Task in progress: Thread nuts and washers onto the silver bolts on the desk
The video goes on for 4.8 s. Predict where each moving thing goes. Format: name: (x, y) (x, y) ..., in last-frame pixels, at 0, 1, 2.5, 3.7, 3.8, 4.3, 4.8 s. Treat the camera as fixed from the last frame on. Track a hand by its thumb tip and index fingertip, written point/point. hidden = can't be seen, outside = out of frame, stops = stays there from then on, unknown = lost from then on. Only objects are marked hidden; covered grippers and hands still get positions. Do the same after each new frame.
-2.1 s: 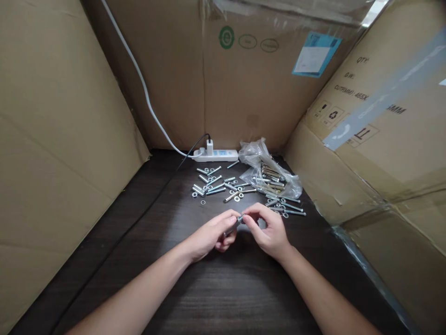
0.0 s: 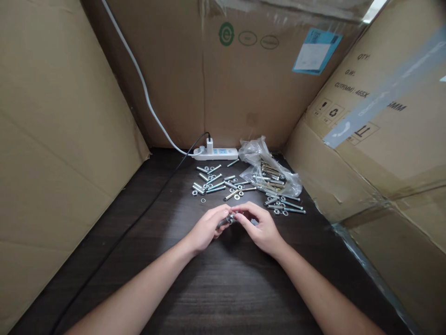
silver sleeved bolt: (225, 221) (228, 216) (228, 220) (230, 222) (230, 222) (230, 226) (235, 218)
silver hex nut: hidden (236, 212) (235, 217) (233, 221) (233, 221) (234, 223) (240, 217)
left hand: (233, 210)/(234, 220) (231, 213)/(230, 223) (234, 222)/(233, 224) (230, 218)/(237, 230) (229, 218)/(237, 230) (233, 218)/(239, 231) (236, 216)/(240, 221)
right hand: (237, 216)/(231, 213) (240, 218)/(235, 210) (237, 221)/(237, 220) (236, 227)/(232, 220) (237, 228)/(231, 219) (236, 230)/(234, 221) (241, 222)/(241, 217)

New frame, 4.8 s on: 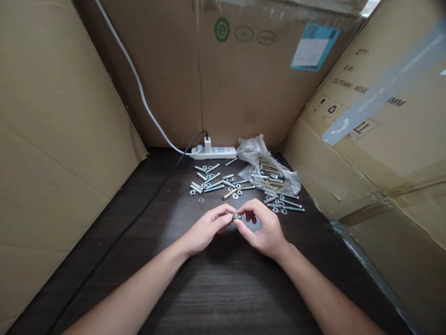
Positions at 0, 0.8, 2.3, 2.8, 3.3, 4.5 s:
silver sleeved bolt: (233, 218) (230, 214) (229, 215) (237, 211) (236, 208) (262, 175)
silver hex nut: (238, 216) (235, 213) (234, 214) (249, 207) (248, 209) hidden
left hand: (233, 215)/(238, 221) (232, 214)/(237, 214) (235, 219)/(238, 217) (228, 211)/(227, 224) (227, 208)/(225, 219) (224, 212)/(223, 223)
right hand: (238, 222)/(239, 216) (240, 220)/(236, 212) (236, 217)/(236, 222) (252, 202)/(251, 214) (248, 203)/(254, 218) (266, 171)/(271, 180)

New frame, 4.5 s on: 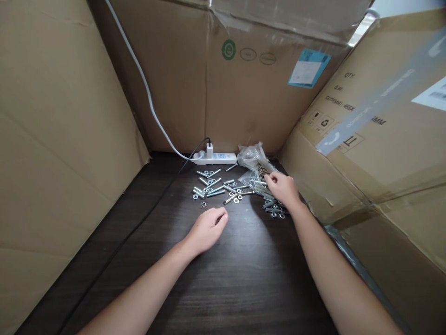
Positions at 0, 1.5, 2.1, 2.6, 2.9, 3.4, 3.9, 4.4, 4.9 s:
long silver bolt: hidden (271, 209) (246, 211) (247, 215) (245, 214) (235, 218) (238, 219) (236, 219) (234, 214)
silver bolt sleeve: hidden (257, 206) (236, 207) (232, 211) (228, 210) (232, 214) (238, 215) (235, 218) (233, 216)
left hand: (228, 216)/(226, 226) (228, 217)/(229, 226) (225, 223)/(231, 207) (224, 220)/(228, 208) (223, 215)/(227, 211) (227, 211)/(230, 204) (240, 237)/(241, 202) (235, 233)/(238, 203) (232, 228)/(235, 199)
right hand: (266, 177)/(270, 186) (276, 211)/(273, 209) (254, 213)/(249, 211) (250, 215)/(246, 213) (250, 217)/(245, 214) (241, 226)/(239, 225) (238, 224)/(240, 223) (238, 227)/(236, 225) (287, 216)/(285, 214)

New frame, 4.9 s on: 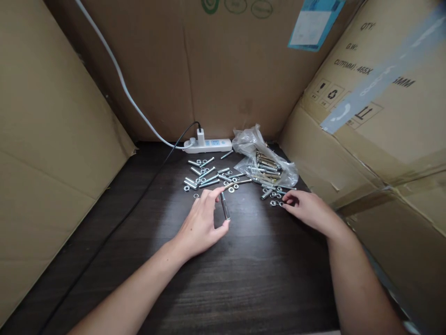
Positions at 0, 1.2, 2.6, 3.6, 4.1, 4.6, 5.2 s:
long silver bolt: (225, 207) (237, 218) (232, 220) (239, 226) (236, 222) stops
silver bolt sleeve: (225, 208) (236, 221) (232, 222) (239, 229) (236, 226) stops
silver flat washer: (282, 204) (243, 204) (233, 213) (240, 218) hidden hidden (236, 215)
thin silver spring washer: (276, 202) (276, 202) (276, 202) (240, 210) (239, 209) (238, 213) (235, 213)
left hand: (225, 221)/(227, 190) (232, 234)/(246, 202) (227, 232)/(237, 207) (234, 241)/(245, 212) (233, 236)/(242, 205) (231, 237)/(241, 213) (230, 235)/(240, 208)
right hand: (286, 205)/(284, 202) (246, 200)/(243, 209) (284, 200)/(281, 201) (244, 210)/(237, 208) (244, 213)/(238, 207) (242, 210)/(236, 208) (273, 199)/(270, 199)

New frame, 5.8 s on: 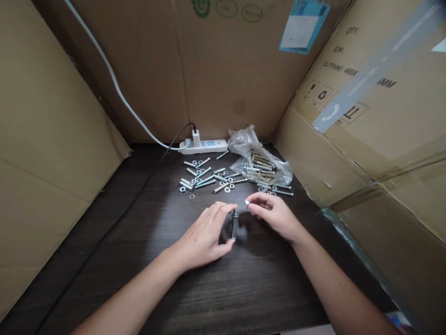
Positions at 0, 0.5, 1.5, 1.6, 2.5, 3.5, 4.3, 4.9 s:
long silver bolt: (234, 225) (237, 224) (237, 228) (236, 229) (237, 227) (241, 235) (239, 240) (238, 235)
silver bolt sleeve: (234, 228) (237, 228) (236, 231) (236, 231) (237, 229) (241, 238) (239, 243) (238, 238)
silver hex nut: (247, 202) (240, 206) (238, 209) (238, 209) (240, 208) (239, 217) (236, 222) (236, 219)
left hand: (229, 239)/(241, 209) (230, 240)/(247, 211) (231, 246)/(244, 219) (231, 246)/(243, 218) (236, 245)/(242, 215) (237, 255)/(244, 217) (235, 257)/(243, 221) (233, 251)/(241, 217)
right hand: (248, 207)/(246, 204) (242, 208)/(237, 207) (241, 211)/(233, 206) (241, 212)/(232, 206) (241, 210)/(234, 207) (238, 213)/(240, 219) (235, 219)/(235, 223) (237, 217)/(235, 217)

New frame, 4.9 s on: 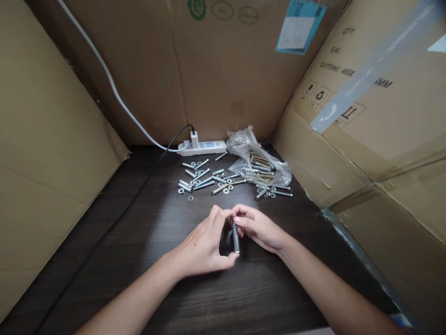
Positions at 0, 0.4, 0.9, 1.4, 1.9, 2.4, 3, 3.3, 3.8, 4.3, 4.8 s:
long silver bolt: (236, 237) (236, 236) (234, 235) (236, 236) (234, 234) (233, 229) (232, 230) (230, 227) (232, 230) (231, 228) (229, 225)
silver bolt sleeve: (236, 240) (236, 239) (235, 239) (236, 239) (235, 237) (234, 233) (232, 234) (230, 231) (232, 233) (231, 231) (229, 229)
silver hex nut: (234, 221) (235, 220) (233, 218) (235, 221) (234, 218) (232, 215) (231, 216) (228, 213) (231, 216) (230, 215) (228, 213)
left hand: (232, 253)/(239, 219) (232, 253)/(238, 218) (231, 252)/(236, 217) (232, 253)/(240, 218) (231, 250)/(238, 216) (229, 247)/(234, 215) (230, 246)/(234, 215) (228, 243)/(231, 212) (229, 246)/(235, 214) (229, 244)/(233, 212) (227, 242)/(231, 212)
right hand: (235, 219)/(234, 219) (235, 219)/(232, 220) (240, 211)/(231, 218) (236, 218)/(231, 222) (240, 213)/(230, 218) (248, 203)/(237, 208) (251, 202)/(230, 202) (255, 201)/(233, 203) (253, 199)/(229, 202) (254, 199)/(236, 200) (249, 206)/(237, 203)

